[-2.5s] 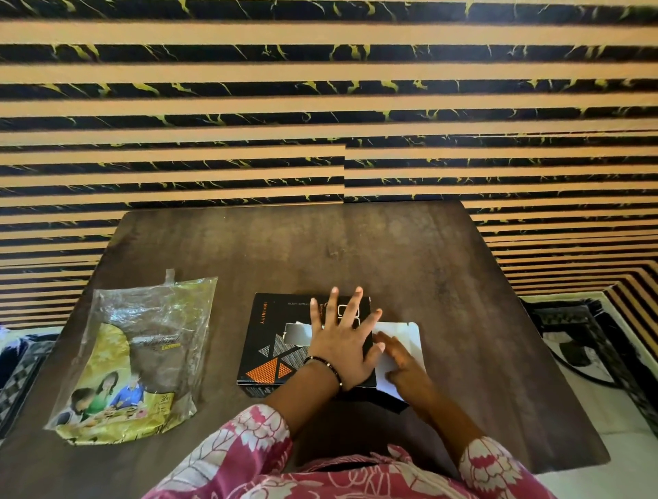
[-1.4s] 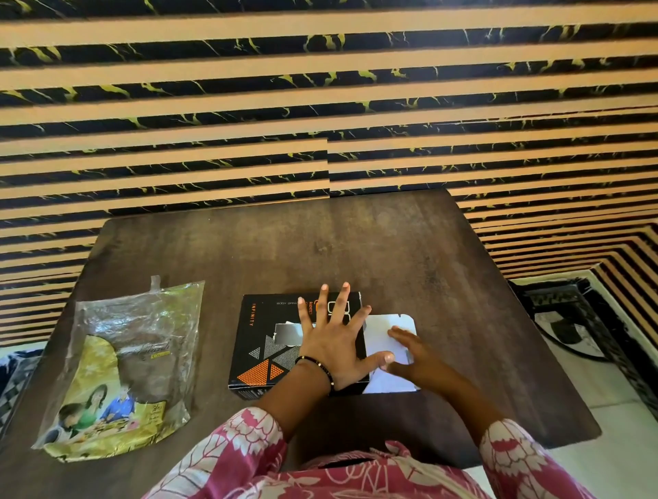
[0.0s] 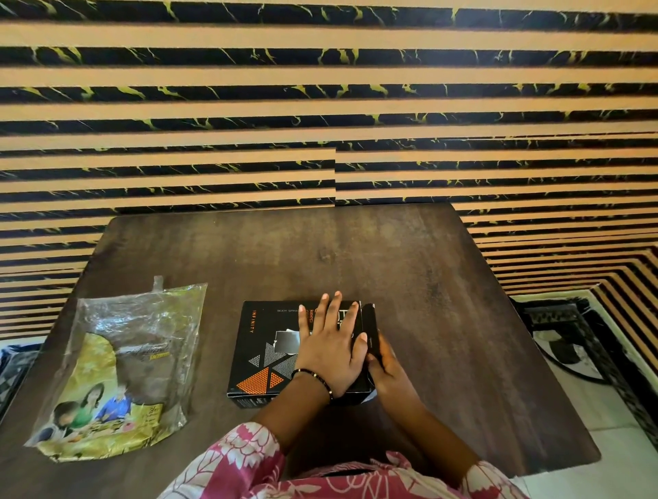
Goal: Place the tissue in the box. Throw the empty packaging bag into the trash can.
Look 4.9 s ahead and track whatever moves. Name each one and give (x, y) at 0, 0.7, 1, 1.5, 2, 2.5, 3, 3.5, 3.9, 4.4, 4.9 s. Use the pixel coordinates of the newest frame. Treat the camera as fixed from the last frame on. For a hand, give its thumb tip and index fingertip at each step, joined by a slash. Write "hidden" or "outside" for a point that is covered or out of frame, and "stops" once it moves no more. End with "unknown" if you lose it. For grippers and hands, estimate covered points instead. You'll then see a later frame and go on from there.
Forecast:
black cardboard box with orange triangles: (298, 352) (296, 351) (296, 350) (306, 345) (302, 266) (298, 224) (300, 218) stops
clear and yellow plastic packaging bag: (123, 372) (123, 372) (123, 372) (123, 372) (123, 372) (123, 372) (123, 372) (123, 372) (229, 321) (294, 325) (316, 326)
left hand: (363, 332)/(354, 296) (364, 330)/(354, 295) (350, 329)/(343, 291) (283, 353)/(272, 322) (284, 259)/(274, 240) (282, 208)/(272, 195) (284, 204)/(272, 188) (234, 348)/(200, 347) (290, 372)/(272, 337) (253, 354)/(236, 330) (322, 378)/(332, 366)
right hand: (366, 355)/(369, 325) (356, 363)/(361, 335) (355, 361)/(368, 328) (327, 349)/(338, 317) (320, 254)/(327, 232) (312, 206)/(318, 189) (312, 202)/(317, 184) (330, 338)/(333, 318) (333, 363)/(343, 339) (339, 359)/(354, 326) (308, 406)/(324, 339)

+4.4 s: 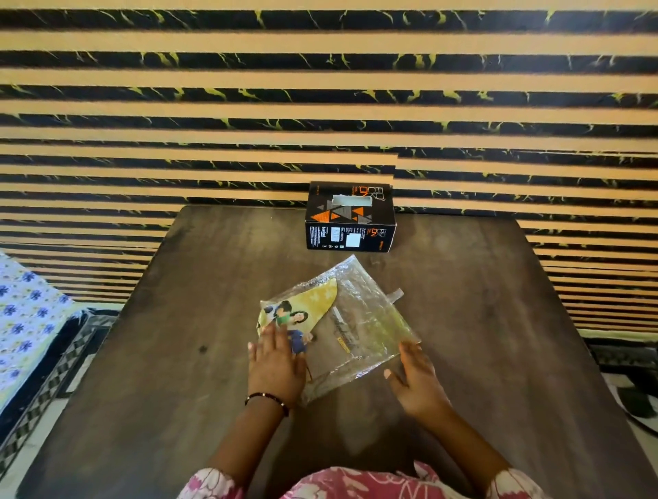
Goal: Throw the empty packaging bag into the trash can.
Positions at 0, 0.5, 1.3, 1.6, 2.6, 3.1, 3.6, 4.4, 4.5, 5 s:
clear and yellow plastic packaging bag: (335, 326) (358, 330) (357, 347) (384, 358) outside outside outside outside outside (571, 363)
left hand: (298, 349)/(284, 324) (364, 385)/(375, 375) (351, 384)/(356, 351) (377, 397)/(387, 371) outside outside outside outside outside (578, 365)/(552, 349)
right hand: (382, 369)/(400, 337) (348, 410)/(368, 345) (373, 375)/(361, 362) (384, 417)/(388, 364) outside outside outside outside outside (593, 348)/(602, 346)

